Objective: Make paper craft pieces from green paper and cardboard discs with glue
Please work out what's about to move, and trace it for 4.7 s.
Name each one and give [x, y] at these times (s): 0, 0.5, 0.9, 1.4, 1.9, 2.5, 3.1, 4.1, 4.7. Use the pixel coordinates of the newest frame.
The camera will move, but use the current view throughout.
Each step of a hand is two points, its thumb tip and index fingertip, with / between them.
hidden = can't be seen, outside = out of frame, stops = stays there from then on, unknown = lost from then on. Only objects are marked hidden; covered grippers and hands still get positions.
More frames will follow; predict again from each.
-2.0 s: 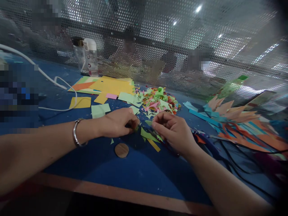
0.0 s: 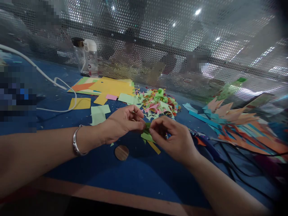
small folded green paper craft piece: [147, 126] [146, 126] [146, 125] [146, 125] [147, 126] [147, 126] [144, 126] [148, 125] [143, 121]
left hand: [147, 127]/[142, 118] [148, 127]/[143, 118] [147, 127]/[142, 118] [146, 129]/[143, 118] [146, 130]/[144, 116] [146, 129]/[143, 113] [148, 129]/[141, 118] [147, 128]/[146, 124] [143, 124]/[140, 121]
right hand: [152, 130]/[152, 132] [151, 130]/[150, 130] [151, 130]/[149, 129] [151, 128]/[150, 128] [149, 126]/[151, 123] [147, 127]/[152, 131] [148, 128]/[150, 132] [152, 121]/[153, 127] [162, 128]/[164, 127]

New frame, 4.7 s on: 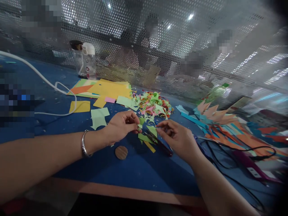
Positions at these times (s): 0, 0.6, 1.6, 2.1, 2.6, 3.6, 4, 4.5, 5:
dark blue hot glue gun: [198, 140] [197, 140] [217, 123] [176, 131] [175, 134] [176, 136] [176, 136] [177, 136] [180, 135]
left hand: [141, 127]/[138, 124] [140, 127]/[138, 125] [140, 125]/[137, 124] [140, 129]/[137, 126] [140, 132]/[139, 129] [141, 133]/[140, 130] [141, 133]/[140, 130] [142, 132]/[140, 129] [143, 130]/[139, 127]
right hand: [157, 129]/[159, 129] [193, 145]/[197, 142] [213, 129]/[208, 133] [168, 139]/[173, 150] [167, 140]/[166, 144] [168, 141]/[168, 144] [168, 140]/[169, 144] stops

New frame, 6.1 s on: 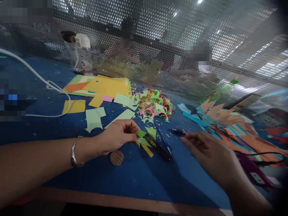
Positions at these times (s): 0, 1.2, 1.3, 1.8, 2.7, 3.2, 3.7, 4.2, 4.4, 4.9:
left hand: [142, 139]/[138, 135] [141, 135]/[138, 136] [141, 135]/[138, 137] [143, 137]/[139, 139] [142, 140]/[139, 137] [142, 136]/[141, 135] [147, 132]/[142, 132] [144, 134]/[142, 132] stops
right hand: [181, 140]/[185, 142] [147, 136]/[146, 140] [146, 136]/[145, 140] [147, 136]/[148, 141] [146, 135]/[147, 140] [147, 136]/[148, 140] [147, 138]/[147, 141] stops

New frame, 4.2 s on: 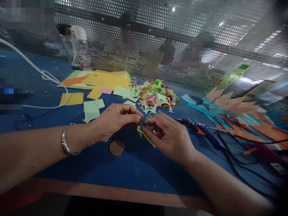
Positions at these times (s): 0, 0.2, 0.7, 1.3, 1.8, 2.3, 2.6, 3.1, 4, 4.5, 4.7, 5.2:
small folded green paper craft piece: [142, 123] [141, 123] [142, 124] [142, 125] [144, 125] [146, 124] [148, 123] [146, 124] [143, 124] [142, 128] [140, 127] [139, 119]
left hand: [145, 119]/[142, 119] [143, 120]/[142, 119] [144, 122]/[142, 121] [144, 123]/[141, 122] [145, 122]/[143, 121] [147, 121]/[146, 121] [148, 127]/[146, 122] [148, 124]/[144, 120] [144, 119]/[141, 120] [145, 123]/[142, 124] [140, 126]/[141, 125] [138, 121]/[138, 110]
right hand: [144, 128]/[145, 127] [145, 127]/[146, 127] [146, 126]/[147, 128] [148, 126]/[147, 128] [149, 125]/[148, 128] [151, 125]/[150, 124] [152, 125]/[152, 123] [151, 126]/[150, 127] [150, 127]/[148, 129] [148, 130]/[145, 132] [148, 131]/[144, 133] [158, 122]/[156, 123]

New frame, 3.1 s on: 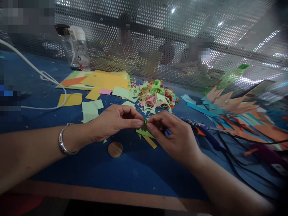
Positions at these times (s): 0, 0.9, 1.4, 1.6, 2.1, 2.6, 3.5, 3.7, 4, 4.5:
small folded green paper craft piece: [145, 125] [142, 125] [140, 129] [139, 128] [138, 120] [140, 119] [139, 119] [138, 119] [139, 121] [140, 119]
dark blue hot glue gun: [201, 130] [201, 130] [201, 130] [201, 130] [201, 130] [201, 130] [209, 123] [213, 115] [208, 107] [187, 98]
left hand: [147, 125]/[142, 121] [143, 120]/[140, 121] [144, 124]/[140, 125] [138, 127]/[140, 126] [137, 122]/[137, 111] [138, 121]/[137, 109] [137, 121]/[133, 107] [137, 121]/[133, 110] [137, 123]/[132, 116] [138, 121]/[135, 119]
right hand: [149, 127]/[149, 128] [149, 128]/[147, 130] [147, 131]/[143, 134] [147, 132]/[142, 134] [157, 123]/[156, 123] [200, 127]/[205, 130] [217, 129]/[218, 133] [223, 128]/[219, 129] [225, 122]/[212, 122] [205, 110]/[200, 115]

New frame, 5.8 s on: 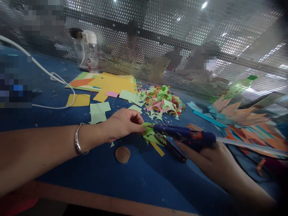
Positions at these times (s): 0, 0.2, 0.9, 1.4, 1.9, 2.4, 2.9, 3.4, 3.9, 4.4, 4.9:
dark blue hot glue gun: [191, 137] [189, 137] [189, 137] [190, 137] [190, 137] [192, 136] [205, 126] [208, 131] [210, 136] stops
left hand: [150, 131]/[143, 127] [149, 131]/[143, 128] [149, 132]/[144, 129] [149, 132]/[144, 130] [148, 133]/[144, 131] [147, 133]/[144, 132] [145, 129]/[144, 127] [145, 126]/[147, 126] [147, 127]/[148, 126] [151, 120]/[149, 126] [157, 131]/[151, 126]
right hand: [176, 141]/[186, 153] [177, 141]/[184, 150] [177, 141]/[184, 149] [178, 142]/[183, 147] [179, 142]/[180, 146] [181, 140]/[185, 151] [191, 132]/[206, 148] unknown

